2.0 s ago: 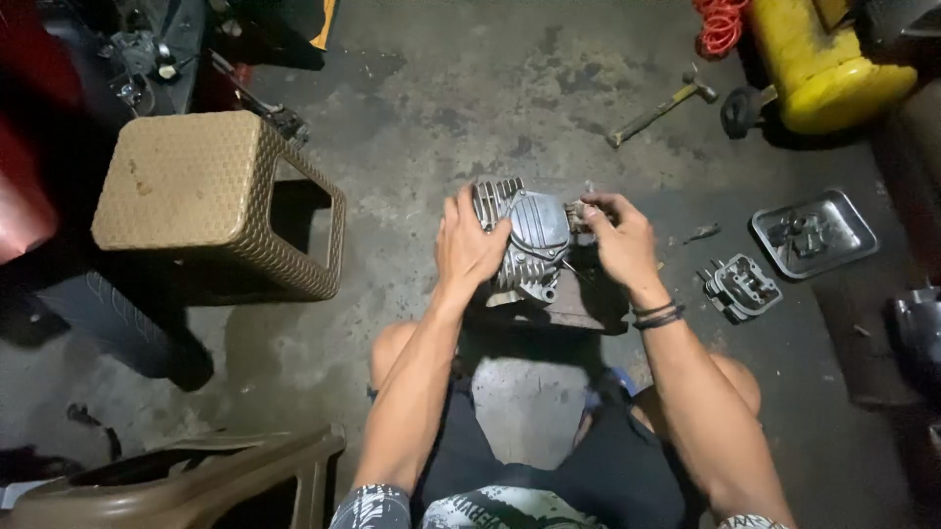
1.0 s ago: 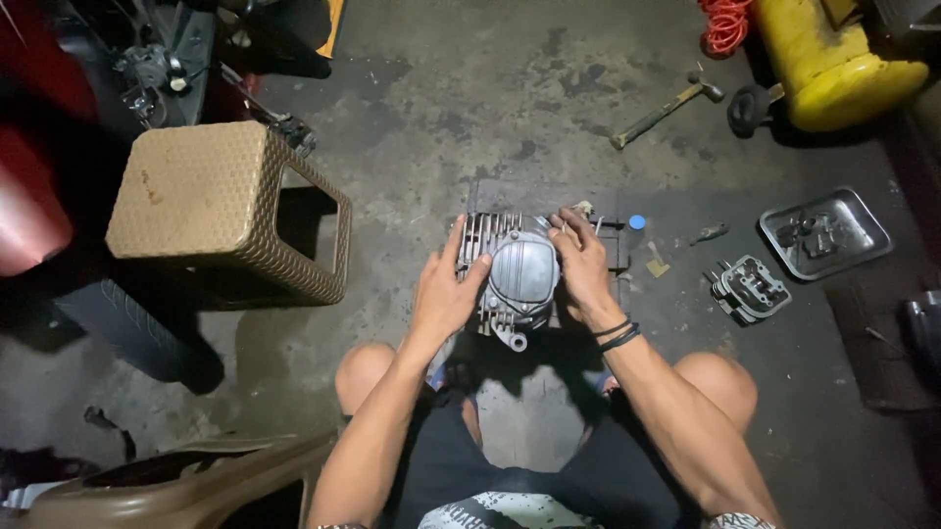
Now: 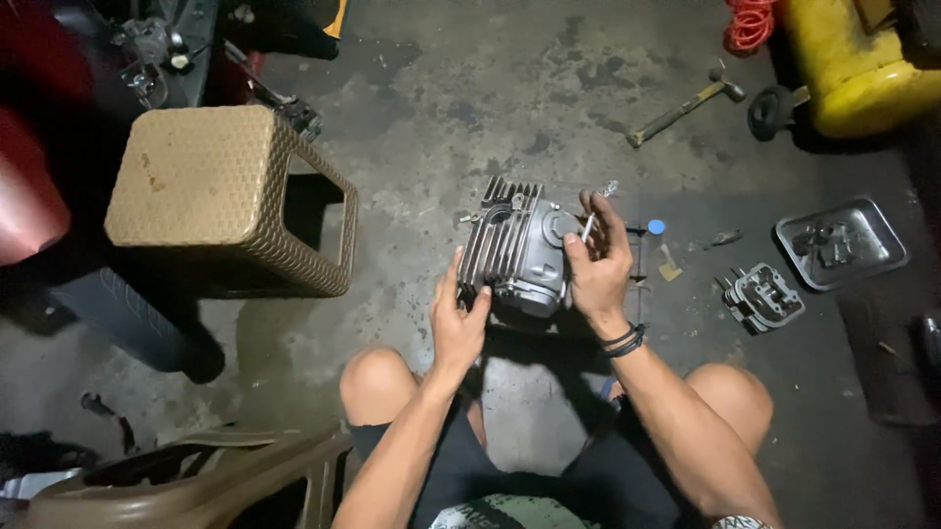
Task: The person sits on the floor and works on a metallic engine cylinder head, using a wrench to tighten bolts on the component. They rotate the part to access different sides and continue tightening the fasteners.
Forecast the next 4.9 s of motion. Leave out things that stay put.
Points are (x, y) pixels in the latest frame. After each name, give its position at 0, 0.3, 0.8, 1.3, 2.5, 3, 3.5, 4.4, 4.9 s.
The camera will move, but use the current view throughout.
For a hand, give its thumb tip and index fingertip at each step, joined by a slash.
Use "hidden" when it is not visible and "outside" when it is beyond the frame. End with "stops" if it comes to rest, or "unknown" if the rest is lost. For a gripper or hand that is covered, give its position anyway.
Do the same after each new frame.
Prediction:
finned metal engine cylinder head: (519, 250) (517, 253) (513, 251) (522, 257) (512, 213) (519, 215) (518, 217) (524, 235) (522, 218)
small silver wrench: (591, 223) (590, 213) (578, 221) (587, 233) (558, 142) (564, 146) (564, 152) (567, 164) (603, 168)
left hand: (487, 292)/(461, 250) (487, 294)/(458, 246) (480, 289)/(462, 255) (484, 216)/(485, 216) (486, 208)/(454, 201) (494, 209)/(461, 205) (501, 210)/(452, 202) (508, 207)/(490, 183) (496, 181)/(479, 164)
right hand: (567, 236)/(598, 197) (571, 224)/(596, 188) (559, 226)/(579, 193) (567, 224)/(587, 199) (537, 156)/(554, 121) (542, 157)/(557, 125) (542, 159)/(557, 136) (552, 173)/(562, 144) (603, 184)/(619, 143)

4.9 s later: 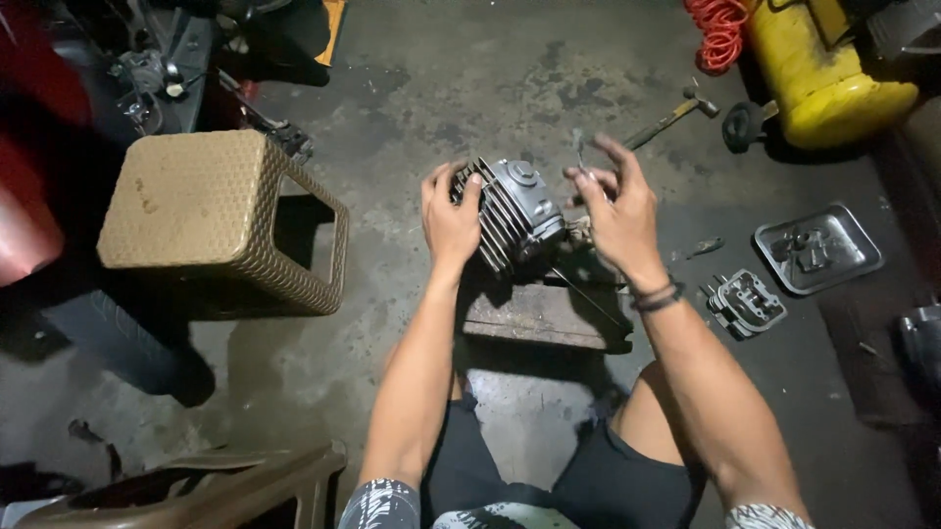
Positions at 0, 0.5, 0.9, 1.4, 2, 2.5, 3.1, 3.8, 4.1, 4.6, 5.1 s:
small silver wrench: (582, 162) (578, 217) (562, 227) (556, 238) (556, 235) (558, 233) (557, 234) (550, 225) (538, 218) (554, 223) (557, 228)
left hand: (481, 178)/(465, 163) (490, 176)/(462, 158) (502, 202)/(472, 175) (499, 199)/(479, 174) stops
right hand: (582, 177)/(597, 138) (559, 217)/(561, 205) (545, 221)/(549, 220) (534, 229)/(555, 241) (540, 232)/(555, 239) (543, 233)/(555, 233) (532, 220)/(548, 226) (530, 223)/(547, 227) (519, 212)/(525, 215) (541, 236)/(545, 231) (538, 241)/(547, 237)

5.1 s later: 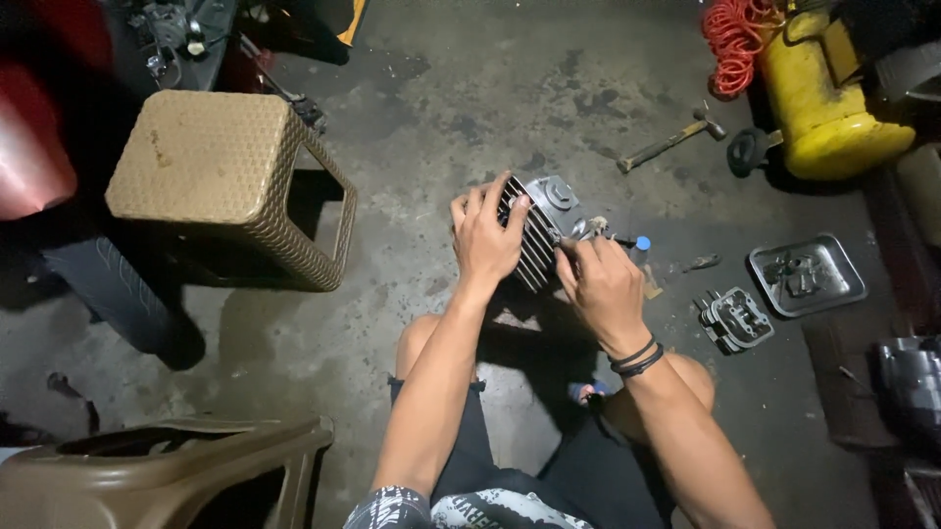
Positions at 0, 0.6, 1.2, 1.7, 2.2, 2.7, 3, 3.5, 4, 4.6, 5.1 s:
right hand: (560, 251)/(569, 249) (544, 231)/(554, 230) (559, 248)/(568, 246) (548, 234)/(556, 234) (557, 243)/(569, 246) (547, 235)/(554, 233) (559, 243)/(571, 246) (543, 234)/(560, 238) (555, 245)/(569, 250) (555, 245)/(567, 247) (565, 250)/(574, 253)

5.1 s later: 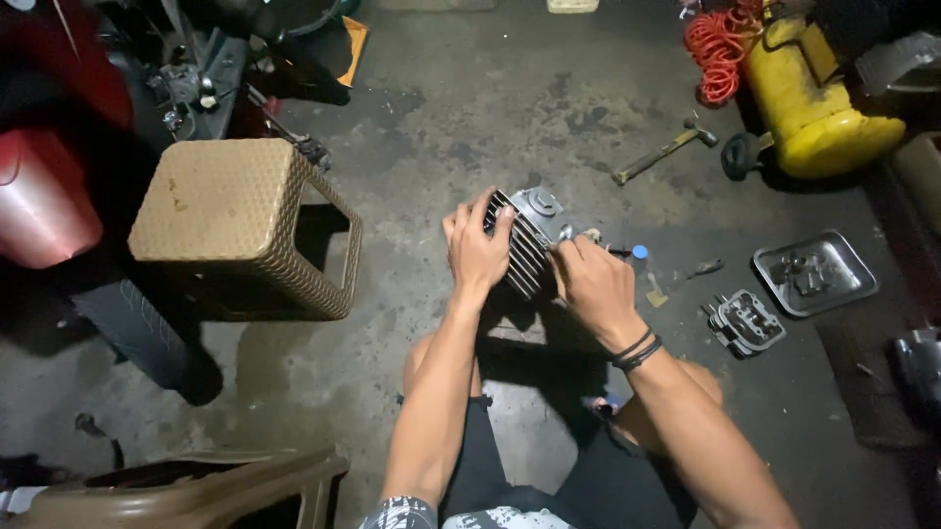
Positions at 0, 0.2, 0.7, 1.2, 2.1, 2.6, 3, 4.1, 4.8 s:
small silver wrench: (565, 242) (548, 233) (572, 247) (562, 246) stops
right hand: (553, 255)/(562, 257) (525, 230)/(538, 233) (556, 260)/(564, 260) (548, 249)/(552, 248) (542, 250)/(548, 250) (550, 254)/(558, 257) (544, 255)/(551, 256) (543, 246)/(550, 249) (546, 247)/(557, 251)

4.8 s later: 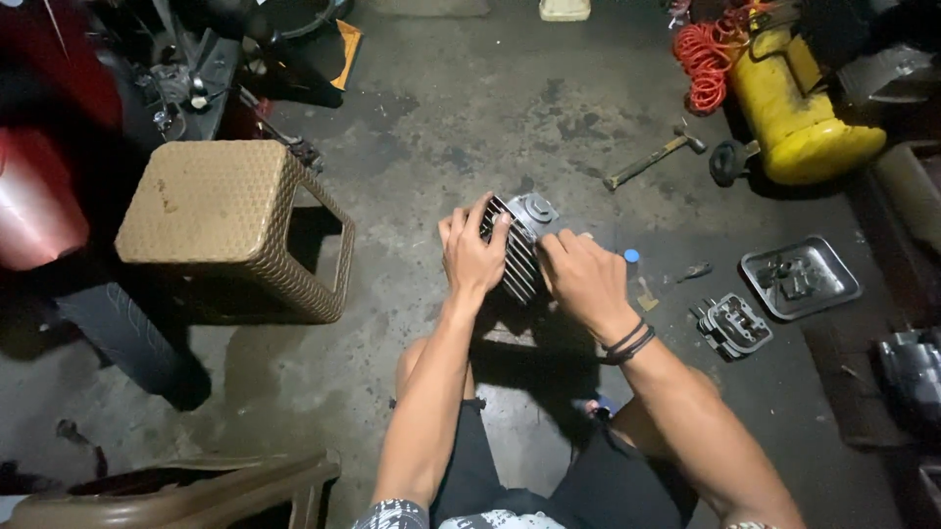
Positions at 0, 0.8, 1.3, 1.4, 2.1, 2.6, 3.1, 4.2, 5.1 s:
small silver wrench: (557, 247) (537, 227) (534, 218) (538, 223) (544, 228) (535, 227) (557, 242) (606, 256) (552, 239)
right hand: (542, 250)/(552, 254) (535, 230)/(536, 233) (532, 218)/(532, 220) (535, 228)/(535, 226) (550, 233)/(544, 234) (537, 225)/(532, 225) (553, 236)/(553, 243) (608, 256)/(606, 251) (535, 252)/(550, 255)

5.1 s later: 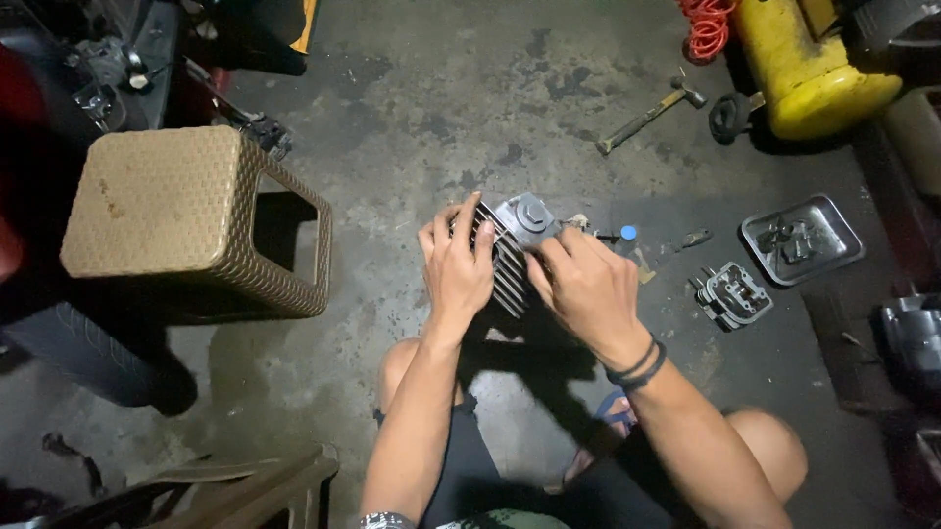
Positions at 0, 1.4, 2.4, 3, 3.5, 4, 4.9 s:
finned metal engine cylinder head: (507, 253) (508, 243) (498, 240) (498, 242) (499, 245) (499, 243) (505, 233)
small silver wrench: (548, 257) (571, 333) stops
short thin metal tool: hidden (595, 255) (524, 222) (518, 213) (521, 212) (526, 217) (589, 269)
left hand: (491, 227)/(479, 196) (482, 212)/(467, 187) (483, 210)/(470, 187) (487, 213)/(472, 186) (490, 214)/(474, 189) (487, 213)/(471, 187) (493, 199)/(459, 176)
right hand: (528, 258)/(545, 260) (575, 288)/(587, 282) (514, 223)/(522, 224) (512, 222)/(521, 220) (513, 224)/(523, 227) (510, 232)/(519, 229) (584, 280)/(584, 260)

